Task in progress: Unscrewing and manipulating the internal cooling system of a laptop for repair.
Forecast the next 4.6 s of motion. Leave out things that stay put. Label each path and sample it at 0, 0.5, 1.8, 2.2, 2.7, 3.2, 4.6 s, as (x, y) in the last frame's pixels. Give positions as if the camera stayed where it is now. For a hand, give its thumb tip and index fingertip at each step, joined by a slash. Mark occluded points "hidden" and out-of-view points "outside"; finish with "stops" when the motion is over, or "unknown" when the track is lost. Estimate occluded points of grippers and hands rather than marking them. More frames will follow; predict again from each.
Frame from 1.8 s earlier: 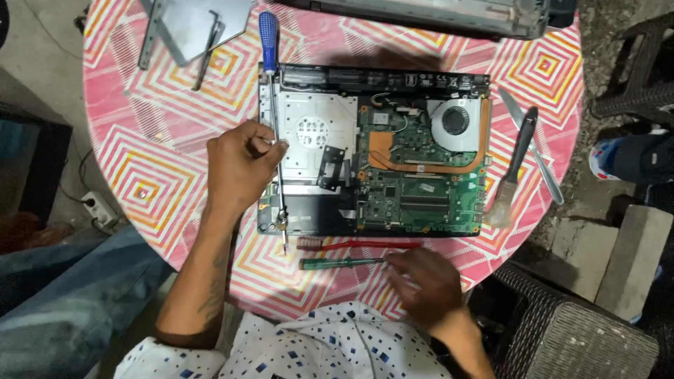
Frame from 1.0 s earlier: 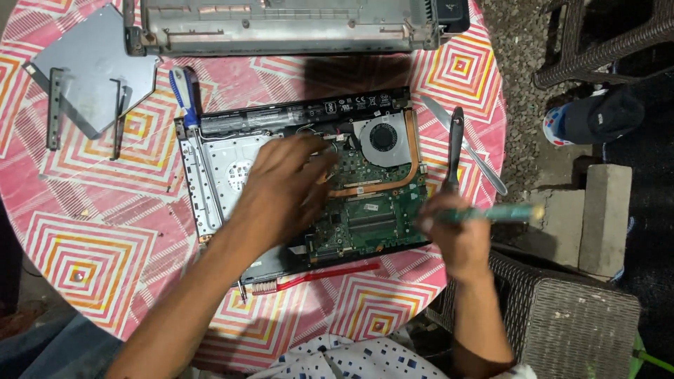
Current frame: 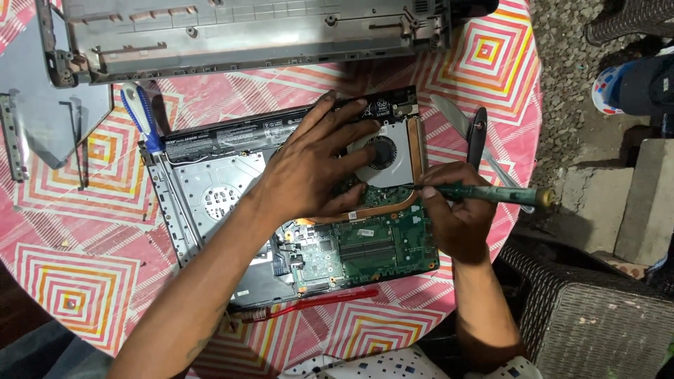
small green screwdriver: (482, 193) (482, 184) (478, 142) (461, 132) (459, 143) (451, 144) (317, 340)
left hand: (363, 186)/(374, 156) (362, 187)/(386, 160) (366, 194)/(379, 155) (365, 195)/(378, 154) (366, 186)/(378, 137) (365, 192)/(377, 141) (179, 246)/(173, 268)
right hand: (427, 188)/(429, 188) (428, 182)/(431, 185) (424, 142)/(426, 137) (407, 126)/(411, 123) (412, 124)/(405, 124) (400, 135)/(404, 129) (303, 346)/(296, 344)

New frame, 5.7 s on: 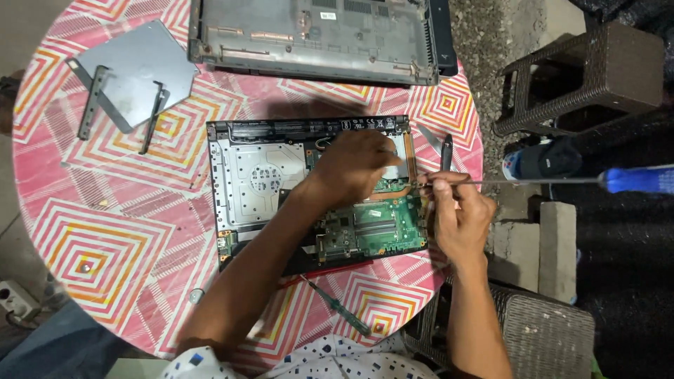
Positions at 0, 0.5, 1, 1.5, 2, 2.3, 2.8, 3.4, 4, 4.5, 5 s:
long blue-handled screwdriver: (553, 181) (557, 186) (539, 174) (532, 168) (524, 137) (520, 135) (526, 149) (513, 130) (512, 135) (505, 124) (514, 135)
left hand: (387, 170)/(393, 164) (379, 185)/(389, 181) (375, 182)/(387, 176) (374, 181)/(388, 174) (374, 184)/(387, 176) (374, 177)/(390, 171) (453, 171)/(460, 153) (443, 159)/(454, 148) (448, 162)/(459, 149) (440, 156)/(455, 140) (450, 161)/(461, 143)
right hand: (443, 183)/(433, 184) (464, 175)/(448, 176) (445, 168)/(433, 170) (437, 169)/(424, 171) (422, 170)/(413, 165) (417, 170)/(411, 168) (418, 177)/(419, 186) (426, 169)/(426, 179) (431, 169)/(429, 180) (431, 166)/(425, 176) (430, 167)/(430, 179)

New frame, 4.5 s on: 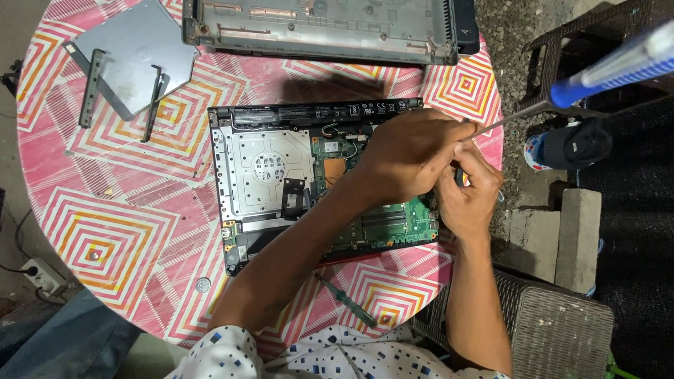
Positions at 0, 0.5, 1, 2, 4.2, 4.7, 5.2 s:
long blue-handled screwdriver: (532, 109) (542, 122) (541, 111) (545, 114) (529, 124) (530, 130) (547, 123)
left hand: (456, 146)/(473, 129) (467, 152)/(480, 133) (464, 150)/(474, 137) (460, 150)/(472, 142) (451, 155)/(454, 151) (450, 157)/(452, 152) (447, 159)/(445, 159)

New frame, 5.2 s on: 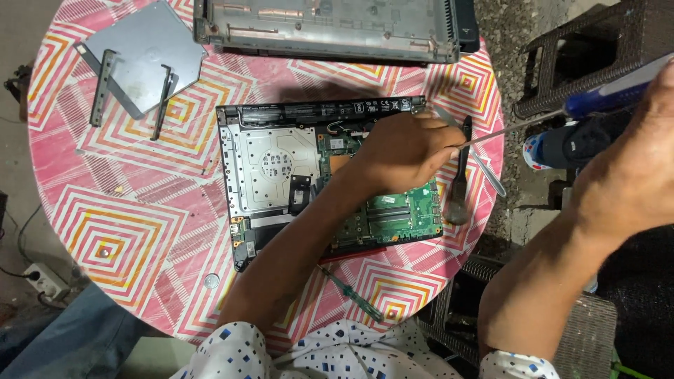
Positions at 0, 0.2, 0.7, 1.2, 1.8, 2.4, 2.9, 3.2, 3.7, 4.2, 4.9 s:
long blue-handled screwdriver: (548, 116) (553, 112) (499, 86) (432, 61) (238, 112) (220, 108) (207, 111) stops
left hand: (451, 154)/(449, 154) (451, 153)/(445, 152) (457, 152)/(455, 152) (392, 149)/(393, 149) (203, 144)/(205, 140) (187, 130)/(182, 121) (174, 130)/(168, 120) (168, 130)/(172, 120) (238, 132)/(232, 126) (340, 138)/(347, 122) (326, 130)/(332, 119)

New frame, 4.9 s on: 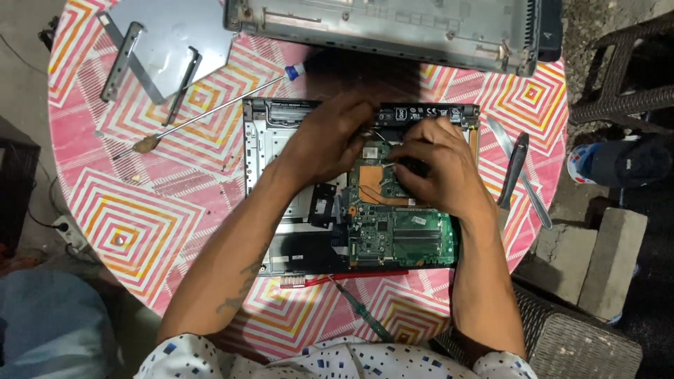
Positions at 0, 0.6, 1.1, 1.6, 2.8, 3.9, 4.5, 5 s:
left hand: (361, 135)/(370, 124) (353, 133)/(366, 121) (361, 133)/(367, 126) (365, 144)/(364, 129) (364, 145)/(378, 147) (359, 149)/(375, 151) (362, 151)/(374, 149) (375, 150)/(376, 146)
right hand: (394, 166)/(394, 155) (389, 158)/(389, 155) (385, 156)/(385, 154) (393, 157)/(388, 150) (394, 150)/(394, 150) (393, 155)/(392, 151) (393, 153)/(392, 150) (398, 149)/(397, 149)

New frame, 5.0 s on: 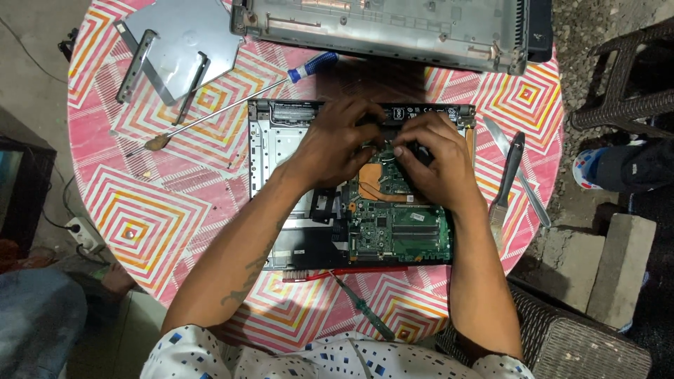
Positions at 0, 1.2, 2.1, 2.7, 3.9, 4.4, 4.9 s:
left hand: (374, 148)/(375, 144) (366, 147)/(368, 152) (361, 159)/(383, 159) (355, 155)/(379, 160) (372, 149)/(367, 155) (364, 148)/(368, 157) (364, 149)/(367, 157)

